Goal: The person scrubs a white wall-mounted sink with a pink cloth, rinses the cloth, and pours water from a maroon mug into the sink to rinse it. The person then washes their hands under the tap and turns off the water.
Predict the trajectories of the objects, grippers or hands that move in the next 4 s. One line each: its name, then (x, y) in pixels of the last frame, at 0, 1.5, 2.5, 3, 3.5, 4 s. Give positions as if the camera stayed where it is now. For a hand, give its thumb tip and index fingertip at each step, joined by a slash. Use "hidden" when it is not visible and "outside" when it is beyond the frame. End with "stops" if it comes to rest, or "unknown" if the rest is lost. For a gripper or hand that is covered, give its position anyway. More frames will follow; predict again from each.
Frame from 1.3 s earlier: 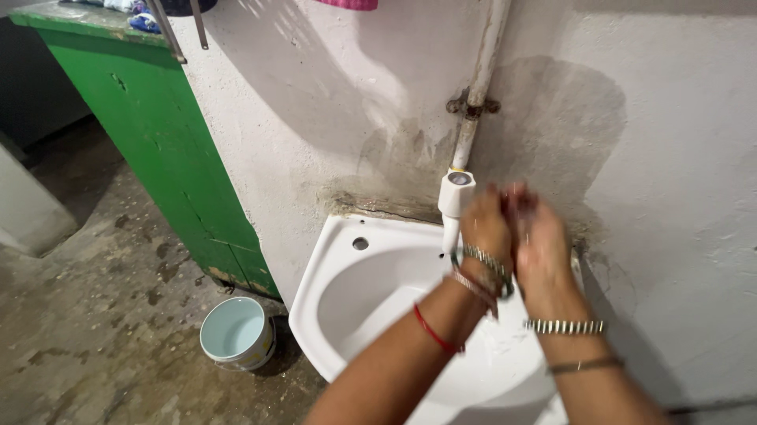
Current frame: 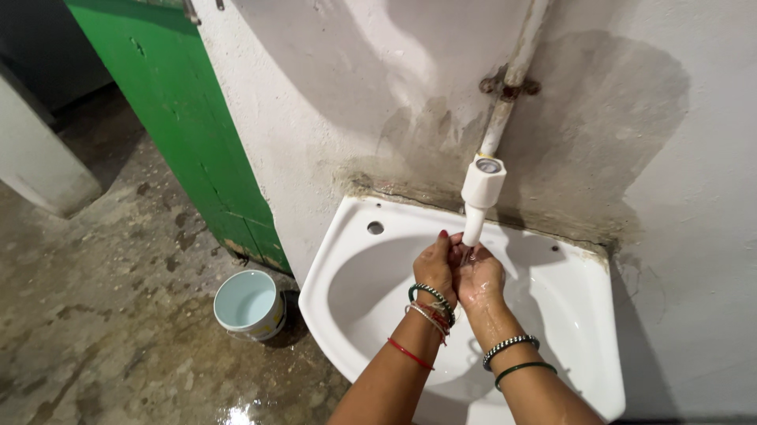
left hand: (443, 233)/(460, 239) (538, 138)/(551, 139) (444, 235)/(461, 234) (446, 232)/(463, 234) (451, 225)/(468, 229) (448, 214)/(456, 210)
right hand: (478, 243)/(466, 238) (567, 145)/(551, 137) (474, 239)/(464, 234) (473, 238)/(465, 232) (481, 232)/(469, 226) (548, 173)/(547, 181)

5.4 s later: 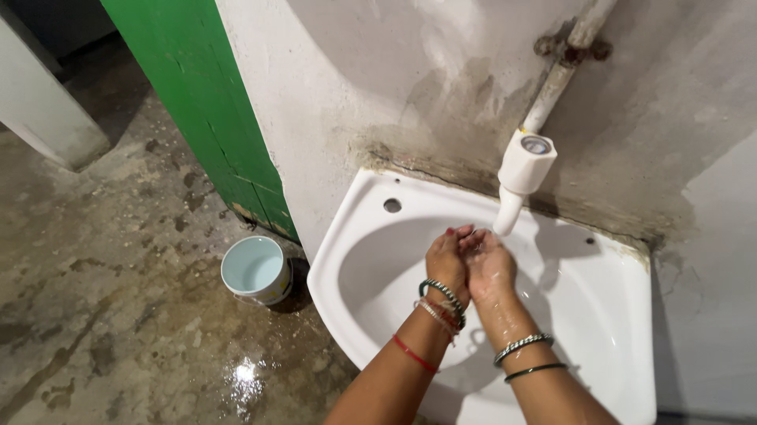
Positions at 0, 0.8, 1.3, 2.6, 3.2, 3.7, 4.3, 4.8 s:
left hand: (448, 234)/(465, 234) (462, 231)/(480, 238) (484, 226)/(500, 223) (453, 303)/(457, 290) (453, 212)/(475, 215) (430, 287)/(431, 300) (443, 274)/(452, 279) (481, 261)/(490, 263)
right hand: (485, 235)/(477, 237) (491, 249)/(486, 240) (515, 225)/(507, 221) (464, 284)/(451, 296) (501, 220)/(495, 222) (435, 301)/(434, 316) (538, 252)/(532, 247) (494, 243)/(481, 243)

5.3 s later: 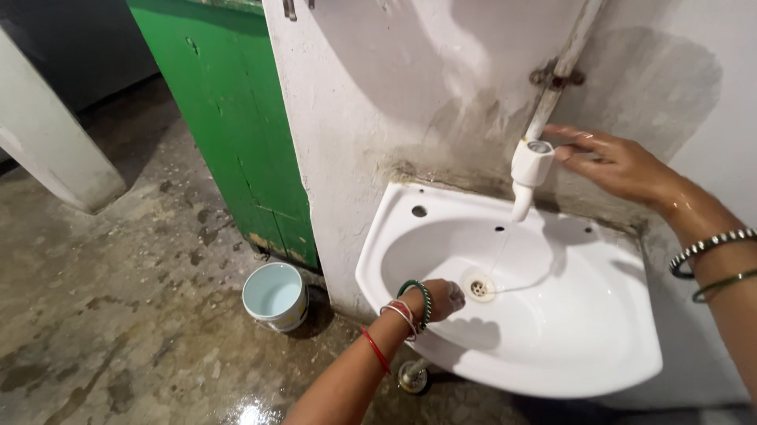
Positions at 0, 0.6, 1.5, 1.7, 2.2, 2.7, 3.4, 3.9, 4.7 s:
white plastic tap knob: (532, 162) (543, 160) (550, 159) (554, 162) (552, 158) (549, 164) (539, 163) (523, 157) (523, 157)
left hand: (461, 308)/(457, 305) (561, 155)/(527, 140) (582, 157)/(550, 146) (586, 161)/(557, 142) (586, 162)/(558, 135) (582, 168)/(545, 141) (568, 165)/(536, 146) (528, 214)/(512, 185) (483, 315)/(464, 243)
right hand: (559, 157)/(552, 137) (553, 152)/(535, 147) (554, 157)/(552, 145) (555, 162)/(556, 145) (558, 146)/(552, 144) (556, 142)/(543, 144) (539, 165)/(544, 145) (535, 210)/(541, 176) (469, 285)/(485, 243)

